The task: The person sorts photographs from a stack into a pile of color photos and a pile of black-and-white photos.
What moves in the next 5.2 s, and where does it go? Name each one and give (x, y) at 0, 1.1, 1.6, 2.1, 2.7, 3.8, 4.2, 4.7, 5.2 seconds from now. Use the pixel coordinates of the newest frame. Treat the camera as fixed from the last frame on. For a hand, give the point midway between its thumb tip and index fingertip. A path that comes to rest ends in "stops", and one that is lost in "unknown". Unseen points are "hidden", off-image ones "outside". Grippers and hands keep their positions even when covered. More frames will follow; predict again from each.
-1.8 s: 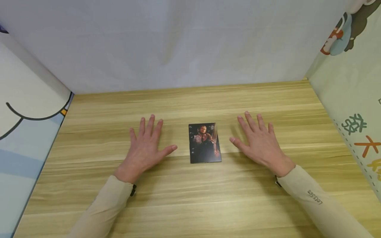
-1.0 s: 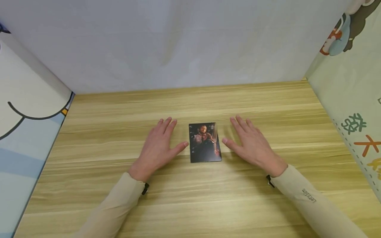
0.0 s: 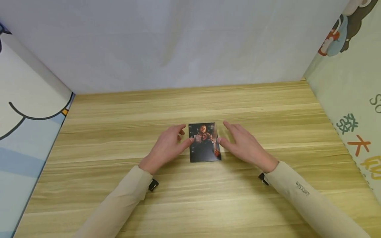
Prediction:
dark color photo of a man and a girl: (204, 141) (204, 141) (204, 143) (204, 143) (200, 133) (205, 127) (209, 127) (216, 127) (224, 127)
left hand: (187, 131) (186, 138) (187, 139) (189, 142) (183, 126) (186, 120) (190, 119) (196, 118) (203, 119)
right hand: (217, 129) (215, 136) (214, 137) (213, 137) (209, 126) (215, 122) (219, 122) (226, 121) (234, 121)

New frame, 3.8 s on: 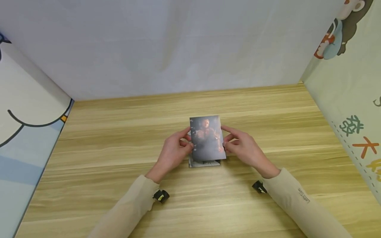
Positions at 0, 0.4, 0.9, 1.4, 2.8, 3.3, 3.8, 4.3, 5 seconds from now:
dark color photo of a man and a girl: (208, 138) (211, 137) (219, 137) (228, 136) (242, 136) (243, 138) (244, 138) (246, 142) (247, 143)
left hand: (189, 135) (193, 134) (200, 133) (208, 133) (221, 133) (223, 133) (223, 135) (226, 137) (228, 144)
right hand: (219, 135) (224, 134) (231, 133) (239, 133) (252, 133) (253, 134) (252, 135) (254, 137) (254, 139)

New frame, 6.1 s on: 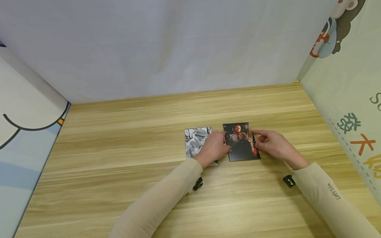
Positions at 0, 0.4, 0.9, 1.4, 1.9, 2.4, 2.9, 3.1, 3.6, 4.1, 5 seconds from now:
dark color photo of a man and a girl: (241, 141) (243, 143) (247, 147) stops
left hand: (222, 143) (225, 146) (232, 152) (231, 147) (234, 144) (227, 145) (206, 146) (199, 147) (187, 145) (181, 145) (187, 156)
right hand: (248, 136) (251, 138) (258, 143) (258, 143) (258, 140) (256, 140) (245, 145) (240, 147) (227, 146) (217, 144) (219, 151)

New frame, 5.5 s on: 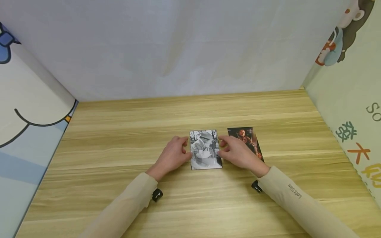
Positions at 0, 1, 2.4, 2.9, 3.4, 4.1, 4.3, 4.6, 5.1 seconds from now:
black-and-white photo of a couple in hats: (205, 149) (206, 150) (201, 145) (198, 143) (195, 142) (187, 144) (184, 144) (180, 144) (172, 145)
left hand: (187, 144) (188, 145) (185, 139) (181, 139) (178, 139) (171, 142) (167, 141) (163, 141) (155, 141)
right hand: (215, 143) (214, 143) (214, 139) (212, 139) (209, 138) (202, 142) (199, 141) (195, 141) (187, 140)

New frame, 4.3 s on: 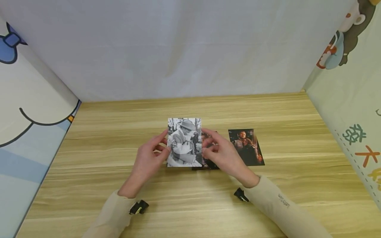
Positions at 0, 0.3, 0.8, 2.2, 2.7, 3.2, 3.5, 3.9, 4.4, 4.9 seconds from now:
black-and-white photo of a couple in hats: (185, 142) (180, 142) (172, 142) (164, 148) (163, 151) (164, 152) stops
left hand: (168, 137) (163, 137) (156, 137) (149, 143) (150, 145) stops
right hand: (199, 139) (195, 138) (187, 137) (178, 141) stops

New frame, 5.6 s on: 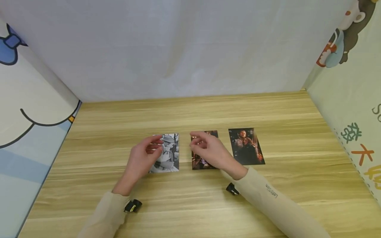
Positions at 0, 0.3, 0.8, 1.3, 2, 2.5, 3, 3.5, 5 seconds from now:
left hand: (162, 141) (168, 141) (179, 142) (185, 143) (189, 146) (193, 150) (194, 153) (192, 150) (196, 154)
right hand: (188, 139) (195, 141) (210, 141) (214, 141) (216, 143) (218, 147) (220, 146) (219, 147) (221, 149)

